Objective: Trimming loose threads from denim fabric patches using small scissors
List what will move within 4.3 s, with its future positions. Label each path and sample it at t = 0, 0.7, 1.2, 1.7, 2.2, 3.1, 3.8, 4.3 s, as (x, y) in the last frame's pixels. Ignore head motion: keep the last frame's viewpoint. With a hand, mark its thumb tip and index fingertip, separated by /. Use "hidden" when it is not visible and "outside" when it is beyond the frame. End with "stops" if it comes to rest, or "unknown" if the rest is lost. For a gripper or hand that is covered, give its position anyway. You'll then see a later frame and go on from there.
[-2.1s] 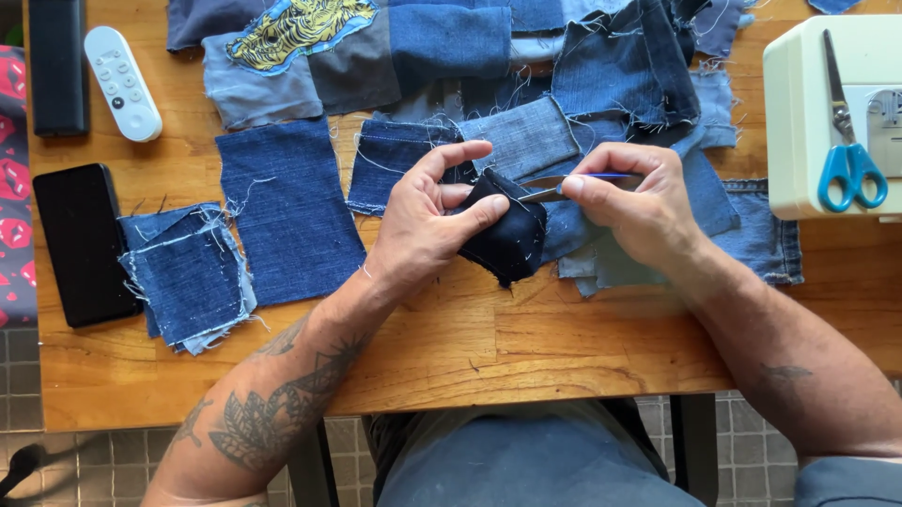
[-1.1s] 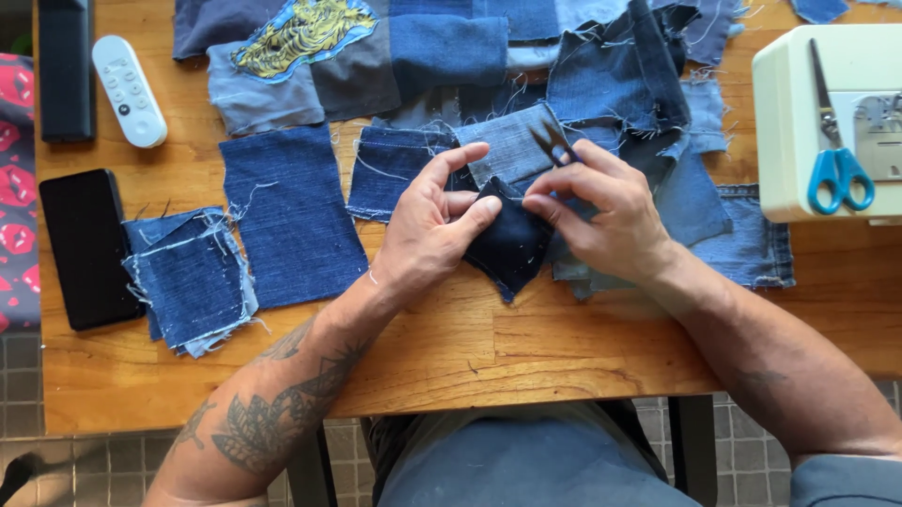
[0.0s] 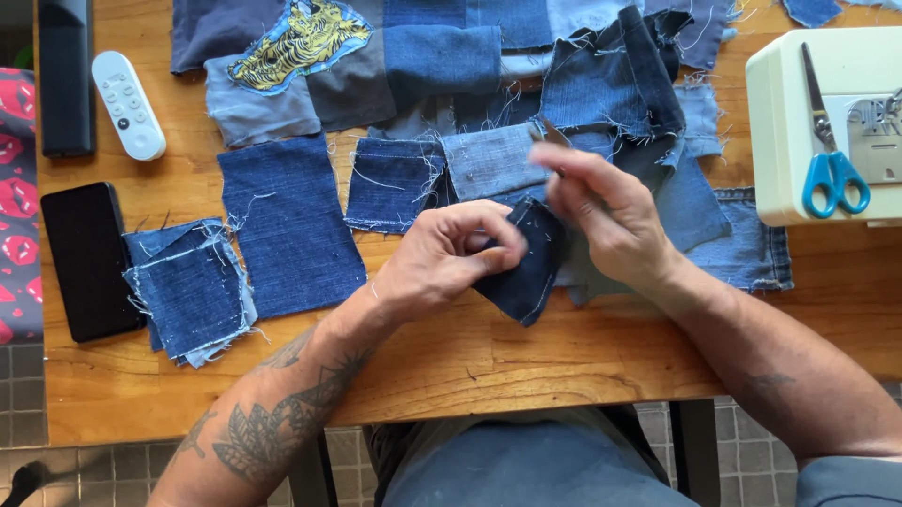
small dark blue denim patch: (524, 263) (513, 243) (512, 239) (522, 243) (513, 250) (510, 217) (495, 239) (500, 250)
blue-handled thread snips: (562, 149) (533, 211) (561, 199) (592, 186) (546, 231) (598, 203) (555, 189) (605, 170)
left hand: (518, 256)/(513, 254) (516, 243)/(504, 166) (517, 247)/(509, 170) (514, 248)/(514, 175) (519, 245)/(520, 176) (503, 230)/(488, 151) (498, 217)/(476, 188) (483, 216)/(503, 195)
right hand: (562, 176)/(532, 157) (550, 211)/(536, 209) (521, 234)/(532, 200) (562, 167)/(559, 166) (510, 218)/(519, 209) (544, 203)/(540, 200) (553, 205)/(556, 161) (577, 186)/(563, 180)

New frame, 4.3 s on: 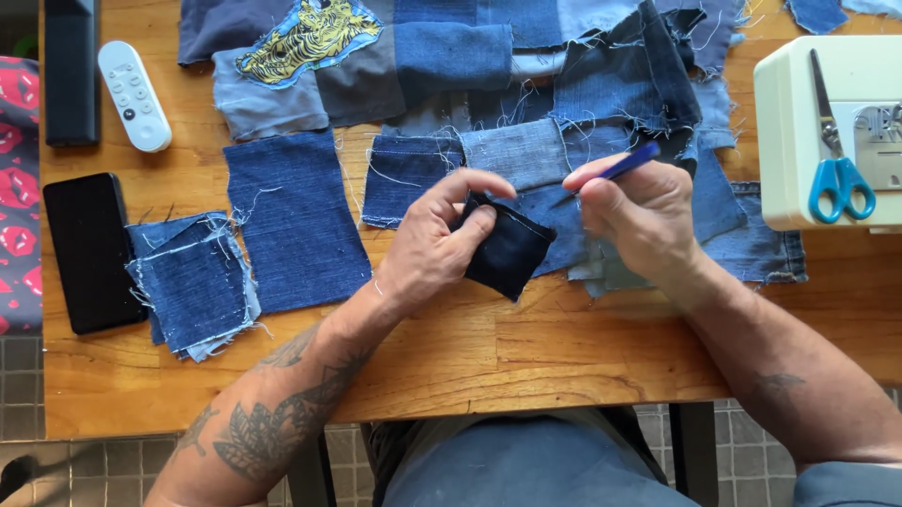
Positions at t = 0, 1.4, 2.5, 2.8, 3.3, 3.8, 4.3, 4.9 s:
small dark blue denim patch: (507, 248) (510, 259) (515, 242) (507, 224) (525, 206) (512, 203) (516, 223) (541, 208)
blue-handled thread snips: (615, 170) (573, 190) (714, 117) (710, 136) (663, 181) (625, 221) (586, 276) (573, 266)
left hand: (491, 214)/(512, 193) (517, 249)/(519, 213) (507, 229)/(478, 143) (519, 234)/(521, 211) (493, 200)/(452, 134) (521, 231)/(503, 154) (526, 269)/(518, 176) (519, 240)/(499, 162)
right hand: (585, 186)/(572, 180) (566, 183)/(556, 179) (692, 96)/(688, 105) (679, 130)/(648, 166) (573, 219)/(627, 222) (572, 198)/(614, 230) (525, 251)/(518, 247) (540, 222)/(528, 223)

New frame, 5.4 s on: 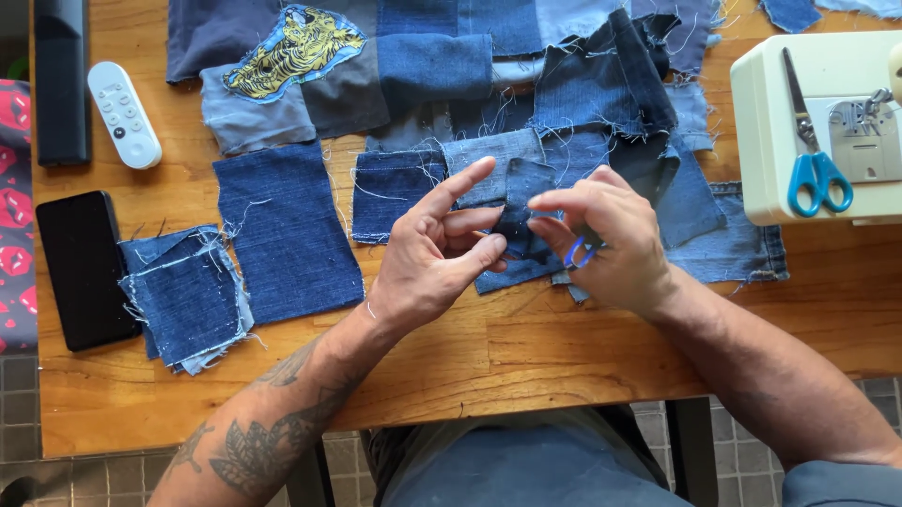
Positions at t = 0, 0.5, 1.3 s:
blue-handled thread snips: (582, 251) (600, 238) (583, 268)
right hand: (532, 216)/(533, 204) (551, 206)/(553, 202) (541, 224)/(537, 219)

